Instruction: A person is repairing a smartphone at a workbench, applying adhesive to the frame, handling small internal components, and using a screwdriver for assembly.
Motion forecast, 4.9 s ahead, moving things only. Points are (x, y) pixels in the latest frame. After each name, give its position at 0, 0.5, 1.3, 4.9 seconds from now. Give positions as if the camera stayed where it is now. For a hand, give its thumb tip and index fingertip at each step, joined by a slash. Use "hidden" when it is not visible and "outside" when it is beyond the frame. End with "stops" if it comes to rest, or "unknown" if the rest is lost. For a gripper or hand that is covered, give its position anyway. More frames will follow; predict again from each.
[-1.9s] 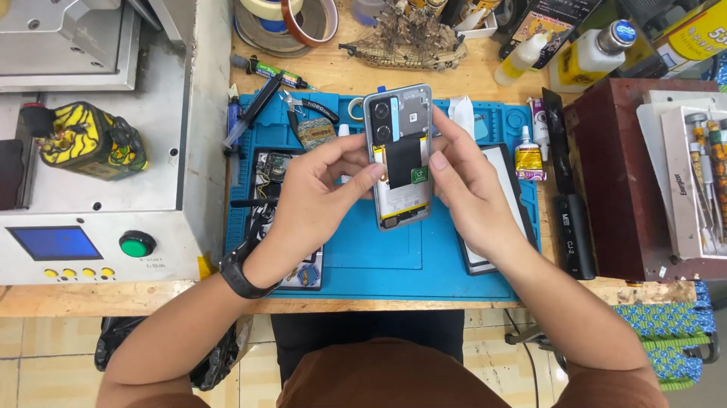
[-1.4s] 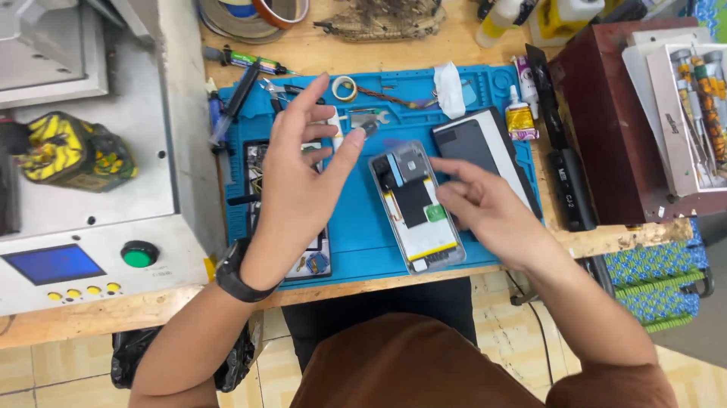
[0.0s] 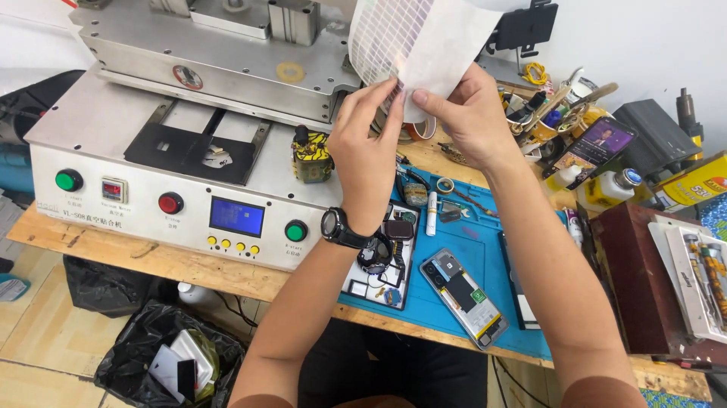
smartphone with open back: (463, 299) (463, 299) (463, 299) (454, 287)
left hand: (399, 97)/(395, 82) (392, 100)/(391, 90) (394, 99)/(393, 91) (475, 172)/(473, 173)
right hand: (417, 95)/(420, 64) (405, 91)/(413, 64) (445, 84)/(486, 40) (461, 289)/(461, 262)

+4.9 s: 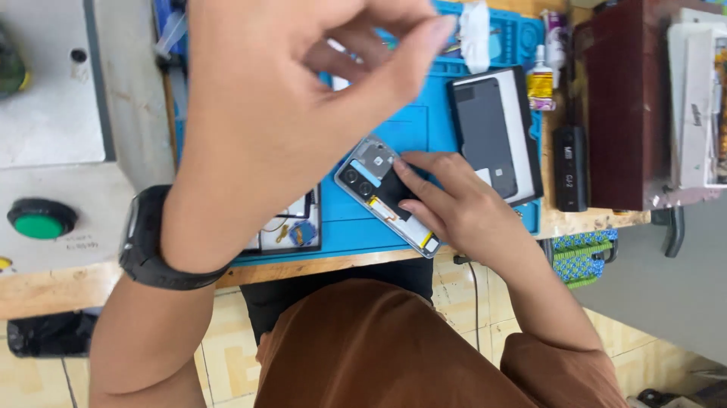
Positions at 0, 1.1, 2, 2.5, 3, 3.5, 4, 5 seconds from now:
white and purple glue tube: (554, 41) (554, 41) (554, 41) (559, 108) (566, 205) (476, 296) (634, 264) (414, 161)
small white glue cap with pin: hidden hidden hidden hidden (545, 271) (434, 308) (352, 300) (415, 252)
left hand: (405, 4)/(400, 2) (413, 111)/(405, 84) (399, 103)/(404, 78) (405, 106)/(402, 80) (509, 352)/(491, 262) (441, 322)/(428, 293) (339, 277)/(329, 324) (426, 259)/(423, 255)
right hand: (402, 206)/(398, 166) outside (559, 63)/(539, 73) (554, 17)/(548, 18) (593, 228)/(551, 214) (471, 313)/(458, 285) (665, 272)/(621, 251) (395, 156)/(407, 146)

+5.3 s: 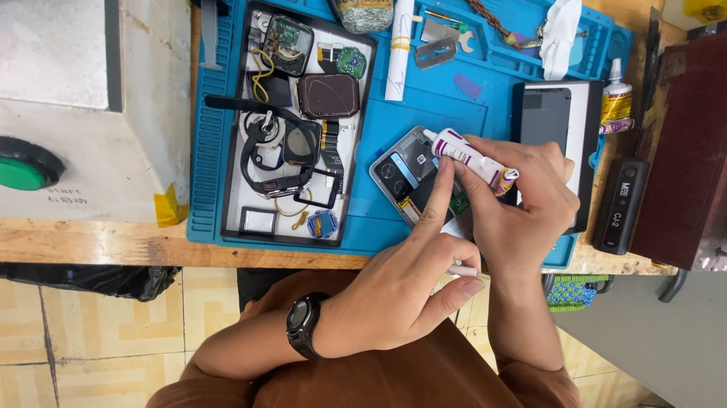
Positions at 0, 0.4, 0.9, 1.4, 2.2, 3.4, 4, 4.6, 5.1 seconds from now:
white and purple glue tube: (473, 161) (472, 162) (476, 167) (486, 179) (503, 203) (530, 238) (538, 254) (529, 239) (541, 256)
small white glue cap with pin: (463, 271) (463, 270) (466, 273) (472, 281) (491, 304) (517, 335) (515, 345) (507, 329) (511, 343)
left hand: (476, 285)/(468, 275) (475, 283)/(468, 275) (481, 288)/(469, 279) (485, 295)/(471, 287) (506, 320)/(492, 311) (530, 350)/(516, 338) (526, 357)/(512, 342) (518, 341)/(505, 331) (519, 355)/(504, 339)
right hand: (453, 152)/(471, 143) (450, 152)/(472, 143) (457, 157)/(476, 151) (466, 168)/(485, 162) (485, 190)/(502, 186) (510, 225)/(530, 221) (518, 241)/(536, 240) (509, 225)/(529, 225) (519, 240)/(538, 241)

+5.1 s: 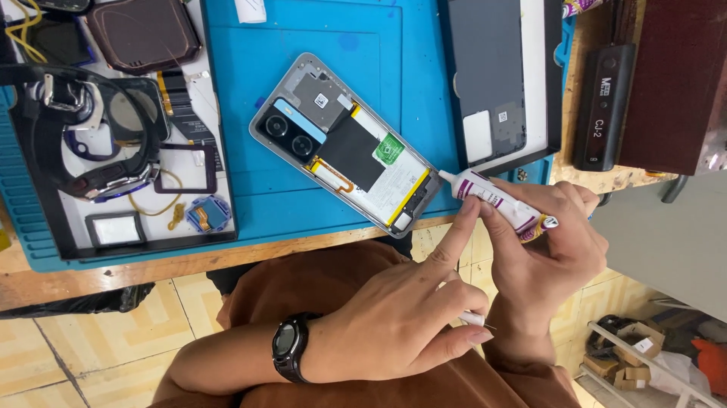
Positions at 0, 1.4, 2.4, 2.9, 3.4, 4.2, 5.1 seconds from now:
white and purple glue tube: (501, 205) (494, 238) (480, 261) (471, 266) (461, 258) (441, 241) (414, 221)
small white glue cap with pin: (473, 318) (469, 355) (464, 383) (458, 395) (453, 389) (437, 377) (417, 361)
left hand: (483, 332)/(464, 315) (475, 363)/(458, 348) (467, 384)/(451, 378) (458, 399)/(445, 387) (454, 391)/(439, 382) (443, 380)/(422, 375) (422, 367)/(400, 355)
right hand: (474, 188)/(496, 186) (473, 225)/(489, 225) (458, 254)/(473, 245) (449, 259)/(463, 248) (437, 256)/(455, 243) (417, 236)/(432, 225) (391, 214)/(409, 205)

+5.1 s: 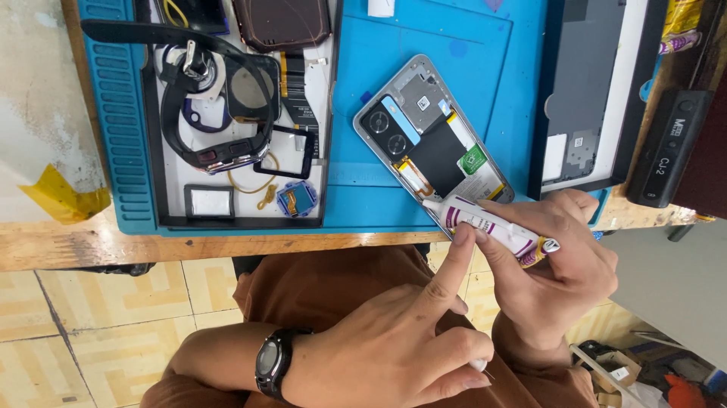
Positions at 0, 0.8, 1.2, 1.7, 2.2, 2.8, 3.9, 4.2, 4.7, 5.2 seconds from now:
white and purple glue tube: (493, 229) (478, 208) (471, 196) (459, 185) (444, 170) (430, 149) (453, 124) (462, 118) (474, 106) (492, 93)
small white glue cap with pin: (479, 364) (465, 350) (460, 341) (451, 331) (442, 320) (439, 306) (452, 284) (458, 278) (472, 265) (482, 253)
left hand: (482, 370)/(465, 356) (470, 352)/(448, 340) (464, 345)/(451, 332) (456, 338)/(444, 322) (447, 328)/(440, 311) (445, 321)/(436, 299) (460, 303)/(450, 285) (464, 297)/(457, 277) (473, 281)/(469, 270) (482, 272)/(481, 259)
right hand: (471, 219)/(487, 213) (452, 197)/(472, 188) (446, 187)/(464, 180) (433, 176)/(453, 166) (413, 161)/(440, 148) (397, 141)/(425, 127) (419, 107)/(441, 103) (429, 99)/(449, 100) (443, 88)/(465, 89) (462, 77)/(480, 78)

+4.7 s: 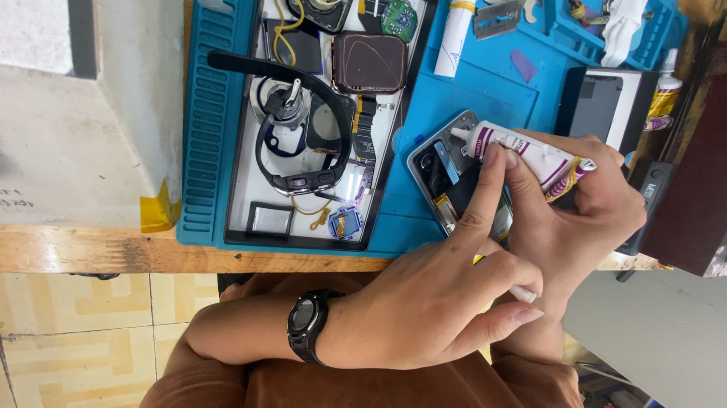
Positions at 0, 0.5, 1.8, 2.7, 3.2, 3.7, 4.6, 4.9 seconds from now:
white and purple glue tube: (526, 156) (540, 147) (671, 169) (630, 165) (584, 160) (579, 162) (707, 329) (717, 346)
small white glue cap with pin: (523, 294) (538, 284) (569, 341) hidden hidden hidden (658, 398) outside
left hand: (522, 308)/(522, 298) (539, 300)/(536, 289) (578, 353)/(566, 330) (540, 293)/(564, 240) (540, 319)/(556, 290) (539, 321)/(559, 288) (664, 405)/(679, 387) outside
right hand: (500, 138)/(518, 141) (515, 131)/(531, 134) (679, 163)/(700, 169) (606, 148)/(635, 145) (554, 142)/(584, 141) (551, 141)/(578, 140) outside/(683, 300) outside/(692, 317)

